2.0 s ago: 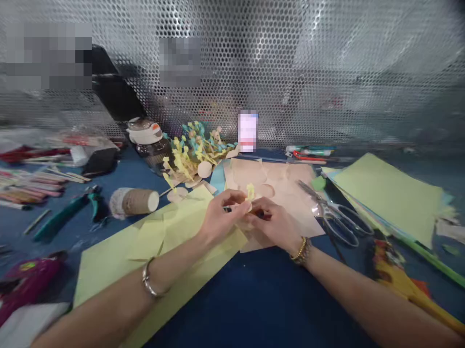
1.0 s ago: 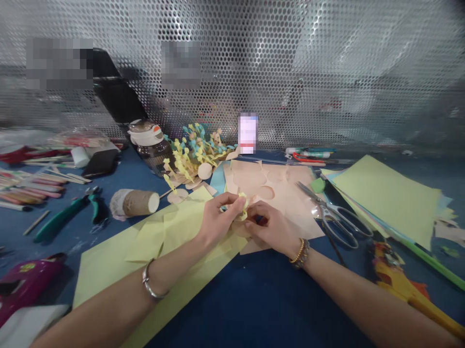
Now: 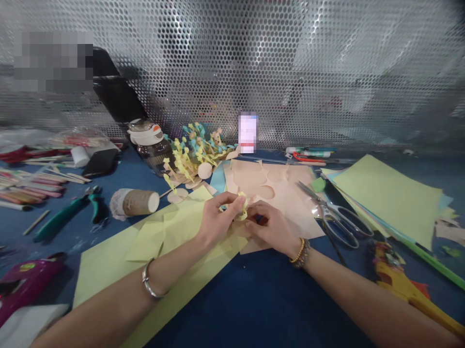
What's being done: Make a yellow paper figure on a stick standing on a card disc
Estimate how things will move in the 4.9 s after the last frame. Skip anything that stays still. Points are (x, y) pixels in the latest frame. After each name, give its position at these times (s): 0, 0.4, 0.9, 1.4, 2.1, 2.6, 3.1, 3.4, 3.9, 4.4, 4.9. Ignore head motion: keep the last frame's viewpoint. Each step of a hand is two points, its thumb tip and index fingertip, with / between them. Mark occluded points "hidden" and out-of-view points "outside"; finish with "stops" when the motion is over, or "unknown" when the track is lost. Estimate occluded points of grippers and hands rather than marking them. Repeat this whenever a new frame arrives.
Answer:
yellow paper figure on a stick with card disc base: (243, 207) (244, 205) (250, 200) (250, 201) (249, 202) (246, 207) (256, 207) stops
left hand: (243, 198)/(243, 209) (243, 196)/(244, 208) (246, 202)/(247, 202) (248, 205)/(247, 206) (246, 201)/(248, 197) (245, 199)/(246, 203) (253, 210)/(256, 209) stops
right hand: (248, 222)/(245, 222) (247, 221)/(246, 221) (250, 213)/(252, 216) (251, 215)/(253, 216) (249, 219)/(250, 220) (252, 223)/(248, 222) (255, 210)/(254, 204) (257, 211)/(256, 206) stops

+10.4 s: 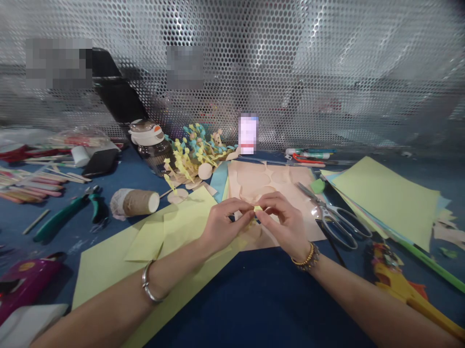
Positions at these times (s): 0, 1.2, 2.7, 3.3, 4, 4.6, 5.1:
yellow paper figure on a stick with card disc base: (256, 210) (256, 210) (247, 207) stops
left hand: (253, 212)/(255, 214) (254, 212)/(256, 214) (245, 199)/(247, 204) (245, 199)/(246, 203) (246, 200)/(247, 203) (242, 196)/(243, 200) (242, 196)/(243, 200)
right hand: (259, 211)/(256, 209) (259, 210)/(258, 208) (251, 213)/(247, 216) (251, 213)/(247, 216) (252, 213)/(248, 217) (251, 218)/(246, 226) (249, 224)/(244, 226)

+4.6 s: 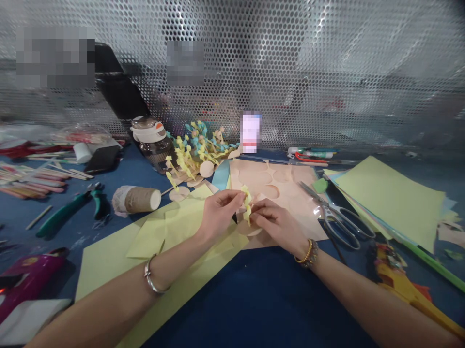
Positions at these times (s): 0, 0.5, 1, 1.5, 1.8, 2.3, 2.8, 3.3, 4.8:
yellow paper figure on a stick with card disc base: (247, 205) (246, 205) (257, 195) (254, 196) (250, 202) (246, 207) (244, 208) (243, 208) (246, 213)
left hand: (245, 194)/(245, 199) (245, 194)/(245, 199) (254, 204)/(254, 201) (252, 202)/(252, 202) (248, 198)/(249, 202) (248, 198)/(248, 202) (241, 192)/(243, 198) (240, 192)/(243, 198) (242, 196)/(245, 201)
right hand: (253, 216)/(248, 224) (251, 222)/(246, 225) (256, 212)/(252, 216) (254, 215)/(251, 218) (252, 217)/(249, 219) (249, 223)/(245, 225) (248, 225)/(245, 227) (248, 223)/(243, 226) (252, 226)/(244, 228)

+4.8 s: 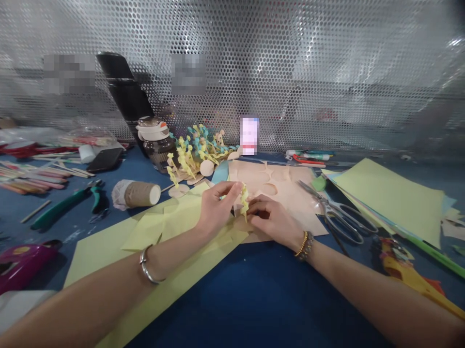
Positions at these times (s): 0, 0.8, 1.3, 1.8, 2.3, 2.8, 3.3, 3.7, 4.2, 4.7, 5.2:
yellow paper figure on a stick with card disc base: (244, 203) (244, 201) (260, 193) (260, 195) (258, 194) (262, 197) (268, 192) (272, 198) stops
left hand: (240, 184)/(243, 191) (241, 184)/(246, 193) (259, 204)/(258, 198) (257, 203)/(257, 198) (256, 205)/(256, 198) (256, 208)/(258, 201) (268, 204)/(267, 201) (270, 210)/(271, 210) stops
right hand: (251, 217)/(243, 219) (248, 218)/(244, 222) (261, 209)/(257, 212) (261, 210)/(256, 212) (261, 210)/(255, 211) (260, 211)/(255, 212) (270, 209)/(265, 214) (271, 215)/(267, 218) (271, 218)/(267, 219) stops

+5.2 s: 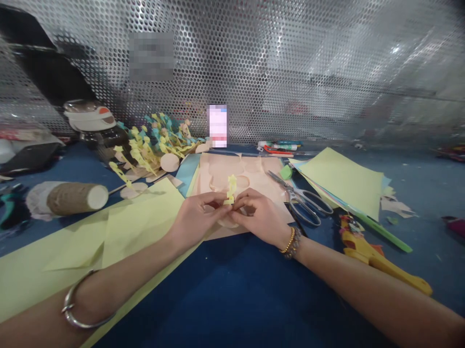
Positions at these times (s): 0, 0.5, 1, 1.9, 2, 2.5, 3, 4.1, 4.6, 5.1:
yellow paper figure on a stick with card disc base: (231, 192) (231, 192) (228, 199) (228, 198) (228, 198) (228, 200) (223, 204) (231, 194) (234, 194) (230, 194)
left hand: (231, 206)/(232, 203) (232, 206)/(230, 195) (229, 200)/(228, 196) (226, 198)/(225, 192) (227, 199)/(223, 193) (225, 195)/(221, 191) (221, 190)/(222, 193) (228, 207)/(230, 189) (228, 208)/(229, 187) (234, 207)/(226, 201)

